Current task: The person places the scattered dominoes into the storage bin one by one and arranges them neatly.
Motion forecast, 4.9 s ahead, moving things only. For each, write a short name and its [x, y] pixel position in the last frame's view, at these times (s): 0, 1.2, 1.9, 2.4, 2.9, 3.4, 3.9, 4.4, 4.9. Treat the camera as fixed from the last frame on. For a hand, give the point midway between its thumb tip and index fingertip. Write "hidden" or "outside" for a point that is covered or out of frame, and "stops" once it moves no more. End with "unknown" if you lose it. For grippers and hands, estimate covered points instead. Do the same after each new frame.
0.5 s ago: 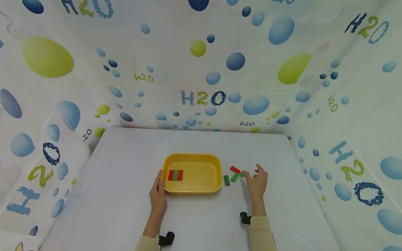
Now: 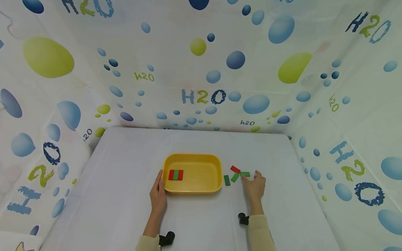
light green domino: [245, 174] [246, 174] [245, 174] [247, 175] [251, 174] [251, 165] [239, 155] [220, 152] [203, 156]
right hand: [245, 174] [241, 175] [241, 175] [244, 175] [248, 174] [247, 165] [235, 156] [216, 153] [199, 157]

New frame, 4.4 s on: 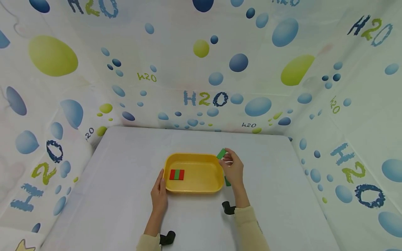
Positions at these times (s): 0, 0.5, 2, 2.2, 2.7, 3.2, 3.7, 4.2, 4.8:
light green domino: [222, 153] [205, 157] [187, 171] [186, 173] stops
right hand: [217, 154] [200, 157] [183, 172] [182, 173] stops

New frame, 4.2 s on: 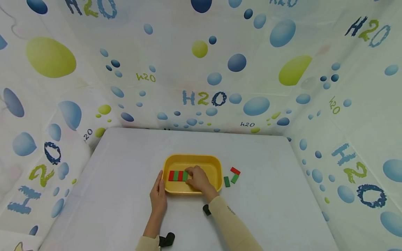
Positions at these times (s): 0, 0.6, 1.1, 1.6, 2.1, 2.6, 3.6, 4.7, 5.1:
right hand: [180, 177] [180, 177] [182, 170] [199, 161] [232, 164] [239, 174] [233, 181] stops

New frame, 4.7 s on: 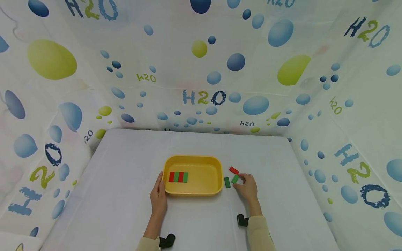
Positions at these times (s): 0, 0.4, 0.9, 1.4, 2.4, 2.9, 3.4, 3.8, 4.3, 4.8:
light green domino: [236, 179] [236, 179] [240, 178] [243, 175] [228, 162] [211, 163] [202, 167] [196, 171] [192, 174] [191, 176]
right hand: [231, 180] [232, 180] [235, 179] [238, 176] [223, 163] [207, 163] [197, 167] [191, 172] [188, 175] [186, 177]

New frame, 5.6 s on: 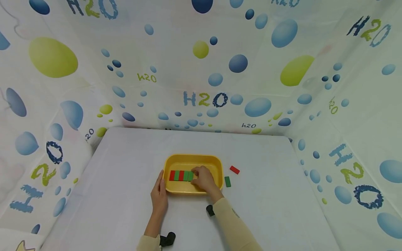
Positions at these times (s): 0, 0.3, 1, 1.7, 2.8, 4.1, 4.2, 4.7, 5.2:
right hand: [186, 177] [186, 177] [186, 176] [185, 176] [191, 161] [228, 175] [227, 177] [225, 180] [223, 181]

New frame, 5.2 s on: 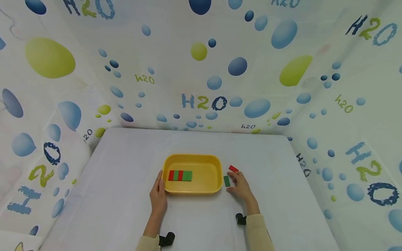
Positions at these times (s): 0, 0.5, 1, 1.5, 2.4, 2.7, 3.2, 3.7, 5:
dark green domino: [227, 181] [227, 181] [229, 184] [230, 182] [238, 172] [233, 167] [219, 165] [206, 169] [197, 177]
right hand: [222, 181] [222, 181] [224, 184] [225, 183] [232, 173] [228, 168] [213, 166] [200, 169] [192, 178]

